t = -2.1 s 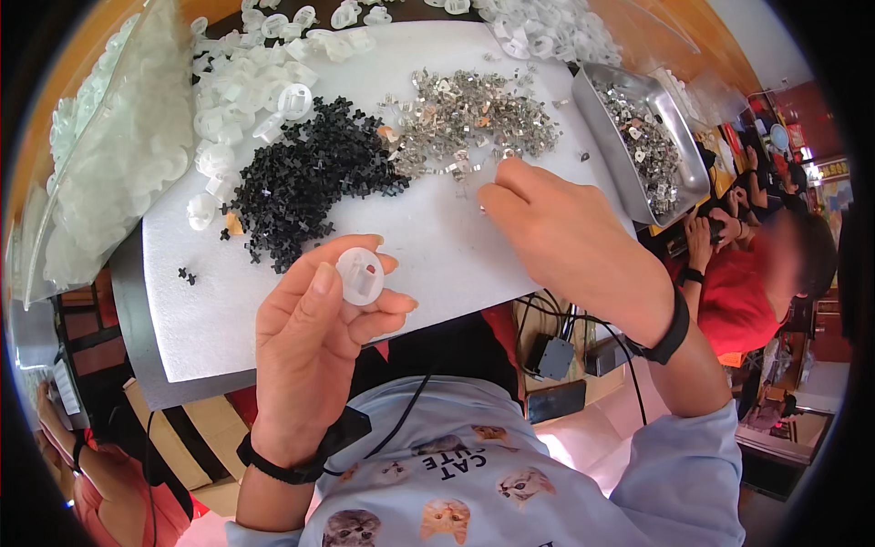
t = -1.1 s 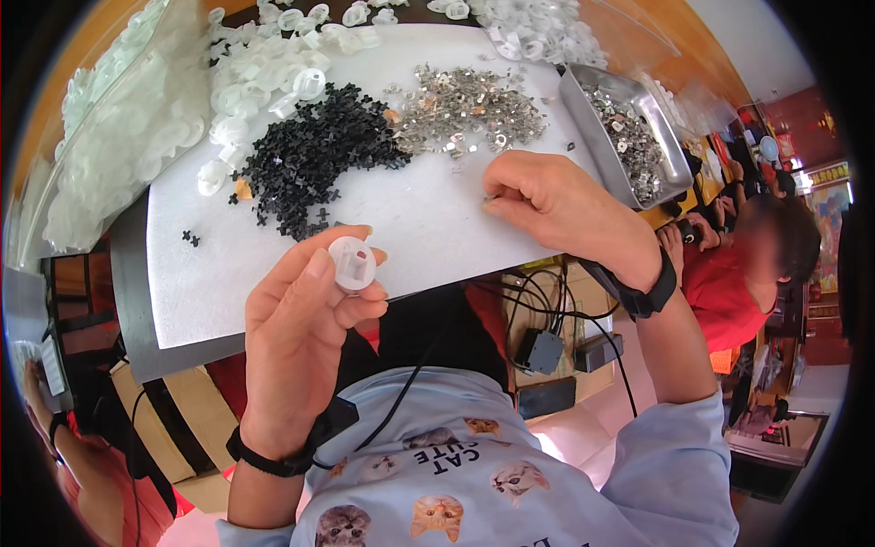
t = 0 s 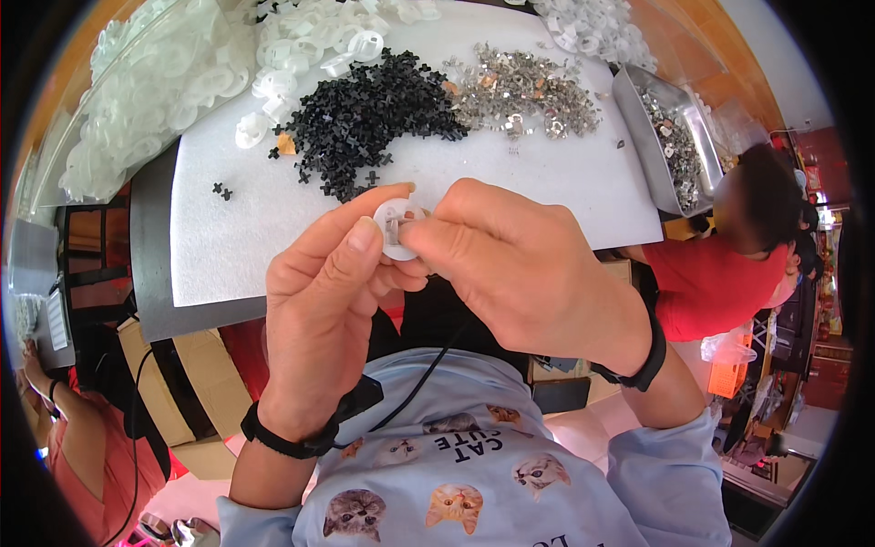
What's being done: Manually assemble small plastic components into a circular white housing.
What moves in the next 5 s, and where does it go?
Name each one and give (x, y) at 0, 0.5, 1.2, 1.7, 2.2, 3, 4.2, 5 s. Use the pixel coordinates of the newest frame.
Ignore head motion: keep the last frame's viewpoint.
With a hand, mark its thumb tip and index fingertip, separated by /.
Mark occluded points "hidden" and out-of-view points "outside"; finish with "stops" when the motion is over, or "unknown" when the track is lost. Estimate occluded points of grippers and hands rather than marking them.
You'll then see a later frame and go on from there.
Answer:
round white plastic housing: (399, 228) (391, 227) (366, 235) (335, 229) (335, 227) (337, 231) (376, 254) (378, 268)
small silver metal clip: (394, 228) (393, 225) (357, 227) (334, 229) (334, 227) (333, 231) (373, 253) (371, 271)
black cross-shaped plastic piece: hidden hidden hidden hidden hidden hidden (407, 222) (366, 241)
left hand: (360, 223)/(396, 190) (367, 244)/(385, 194) (358, 267)/(352, 206) (308, 230)/(336, 196) (301, 219)/(335, 188) (302, 226)/(338, 197) (327, 209)/(395, 232) (322, 212)/(394, 252)
right hand: (451, 257)/(414, 232) (412, 238)/(413, 233) (386, 248)/(382, 247) (425, 183)/(418, 169) (407, 158)/(408, 149) (442, 176)/(430, 166) (415, 212)/(428, 221) (388, 239)/(403, 238)

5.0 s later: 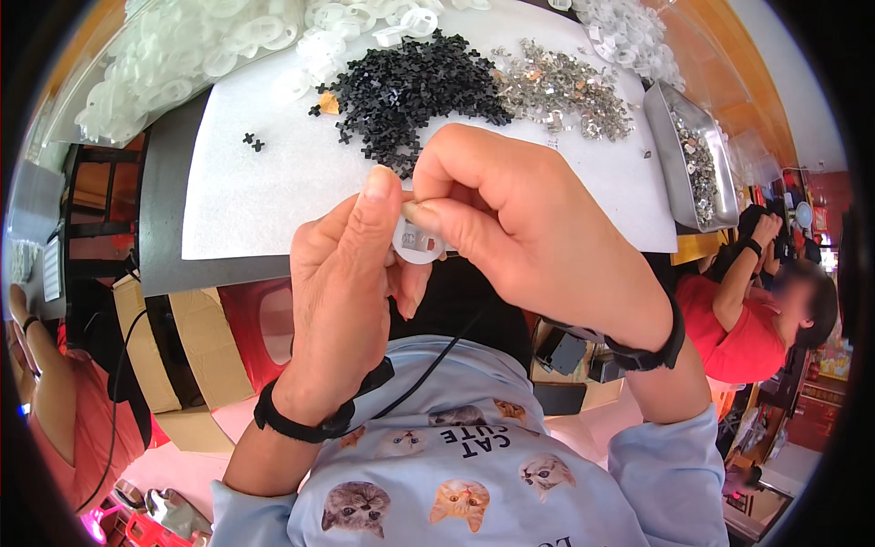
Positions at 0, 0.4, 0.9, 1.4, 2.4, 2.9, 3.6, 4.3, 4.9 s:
round white plastic housing: (418, 234) (390, 207) (403, 205) (411, 217) (413, 237) (415, 231) (428, 231) (418, 248) outside
small silver metal clip: (412, 237) (386, 213) (400, 213) (410, 221) (414, 243) (414, 235) (425, 235) hidden hidden
black cross-shaped plastic piece: (412, 204) (384, 191) (391, 195) (400, 212) (405, 231) (405, 225) (422, 220) hidden hidden
left hand: (370, 168)/(434, 222) (329, 151)/(411, 172) (357, 173)/(406, 173) (376, 228)/(412, 183) (385, 236)/(415, 211) (388, 233)/(417, 207) (402, 227)/(430, 209) (406, 238)/(422, 226) (427, 199)/(432, 166)
right hand: (433, 206)/(452, 205) (431, 205)/(458, 217) (425, 200)/(446, 231) (431, 220)/(442, 232) (437, 235)/(453, 252) (437, 236)/(459, 249) (441, 242)/(461, 252) (435, 252)/(458, 262) outside/(688, 7)

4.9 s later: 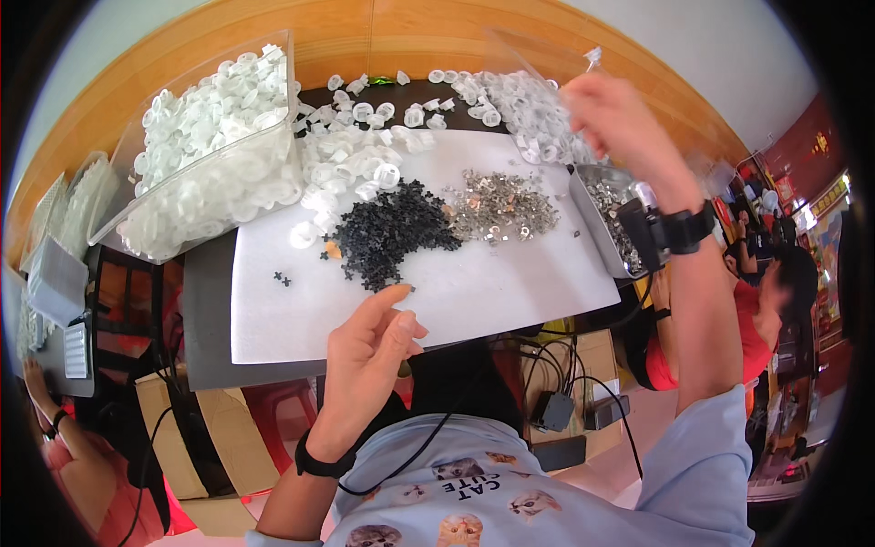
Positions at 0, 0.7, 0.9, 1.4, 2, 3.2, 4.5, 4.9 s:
round white plastic housing: hidden hidden (411, 279) (414, 264) (437, 297) (422, 296) (418, 302) (419, 304)
small silver metal clip: hidden hidden hidden hidden hidden hidden (498, 280) (455, 294)
left hand: (407, 314)/(408, 289) (411, 326)/(417, 302) (409, 283)/(400, 242) (395, 260)/(409, 252) (427, 296)/(438, 286) (417, 306)/(419, 280) (404, 305)/(415, 287) (394, 303)/(413, 289)
right hand: (574, 87)/(575, 101) (432, 167)/(442, 170) (410, 264)/(416, 271) (433, 262)/(448, 266) (457, 254)/(460, 257) (504, 259)/(505, 256) (510, 286)/(515, 279) (470, 301)/(479, 293)

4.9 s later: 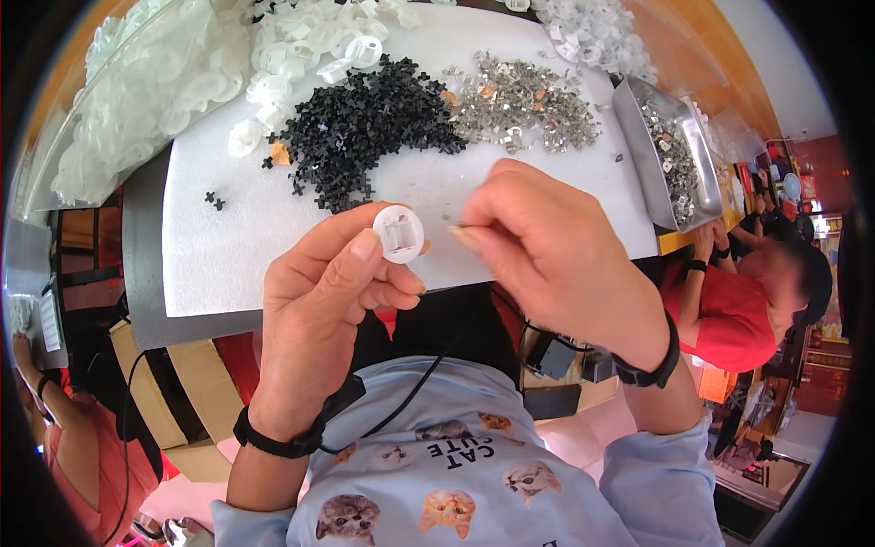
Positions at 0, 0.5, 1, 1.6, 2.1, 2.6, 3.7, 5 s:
round white plastic housing: (398, 234) (401, 242) (391, 239) (393, 253) (378, 245) (364, 249) (357, 254) (356, 262)
small silver metal clip: (454, 223) (403, 235) (389, 238) (388, 254) (382, 239) (366, 249) (359, 256) hidden
left hand: (358, 233)/(393, 209) (360, 239)/(394, 217) (356, 237)/(387, 215) (354, 237)/(385, 220) (353, 244)/(374, 214) (328, 257)/(352, 219) (324, 262)/(342, 220) (324, 263)/(346, 230)
right hand: (476, 235)/(491, 225) (429, 246)/(426, 232) (445, 264)/(412, 242) (436, 273)/(405, 257) (402, 253)/(402, 254) (391, 266)/(380, 251) (386, 268)/(375, 265) (376, 270)/(372, 274)

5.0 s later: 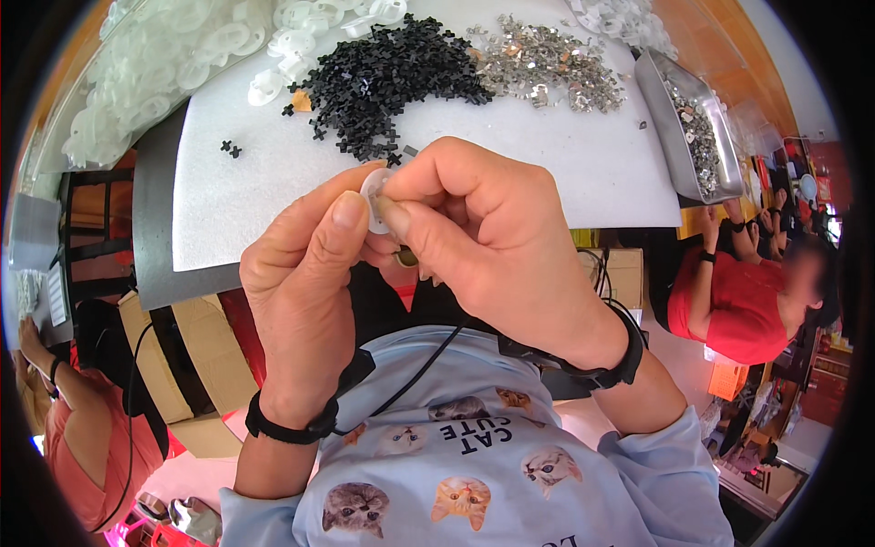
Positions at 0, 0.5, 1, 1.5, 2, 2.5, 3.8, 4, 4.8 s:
round white plastic housing: (379, 201) (380, 201) (376, 199) (372, 197) (376, 194) (376, 196) (369, 187) (367, 187) (270, 182)
small silver metal clip: hidden hidden hidden hidden hidden hidden (367, 189) (367, 188) (272, 183)
right hand: (400, 210)/(396, 215) (397, 208)/(393, 210) (407, 208)/(410, 217) (403, 206)/(402, 215) (395, 212)/(389, 208) (391, 208)/(391, 204) (409, 192)/(401, 188) (401, 192)/(403, 183) (435, 160)/(412, 147)

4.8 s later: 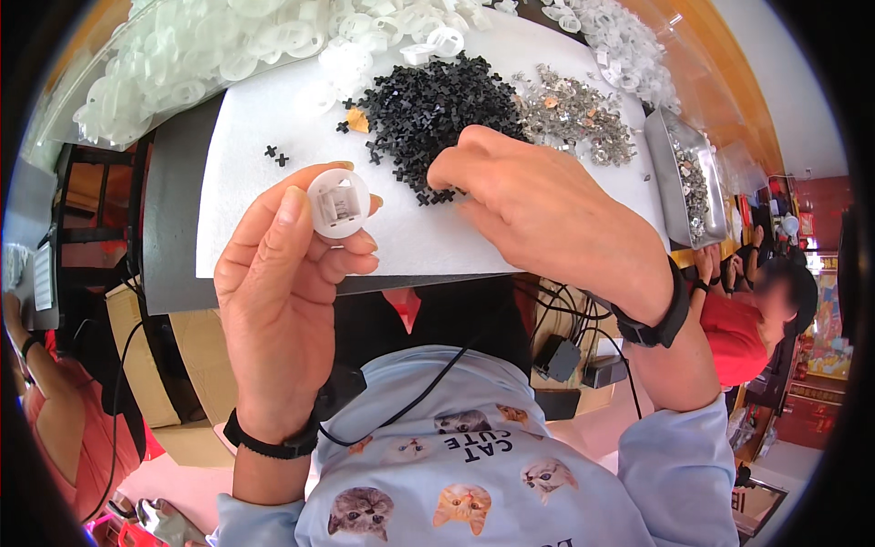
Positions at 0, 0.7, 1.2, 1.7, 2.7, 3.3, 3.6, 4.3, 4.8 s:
round white plastic housing: (338, 204) (364, 204) (369, 206) (374, 208) (395, 212) (391, 217) (386, 222) (396, 225) (441, 272)
small silver metal clip: (339, 205) (365, 205) (369, 207) (374, 209) (395, 213) (391, 218) (386, 223) (397, 227) (440, 275)
black cross-shaped plastic piece: hidden hidden hidden hidden hidden (470, 208) (470, 205) (452, 230) (431, 258)
left hand: (284, 195)/(336, 168) (311, 192)/(358, 168) (309, 197)/(358, 170) (317, 197)/(364, 172) (344, 200)/(388, 175) (339, 204)/(383, 180) (339, 206)/(383, 188) (347, 206)/(394, 190) (386, 211)/(448, 266)
right hand: (479, 200)/(457, 184) (487, 201)/(463, 187) (489, 210)/(468, 192) (470, 206)/(466, 195) (491, 242)/(502, 226) (483, 218)/(501, 211) (485, 208)/(493, 203) (489, 243)/(487, 231) (450, 254)/(458, 251)

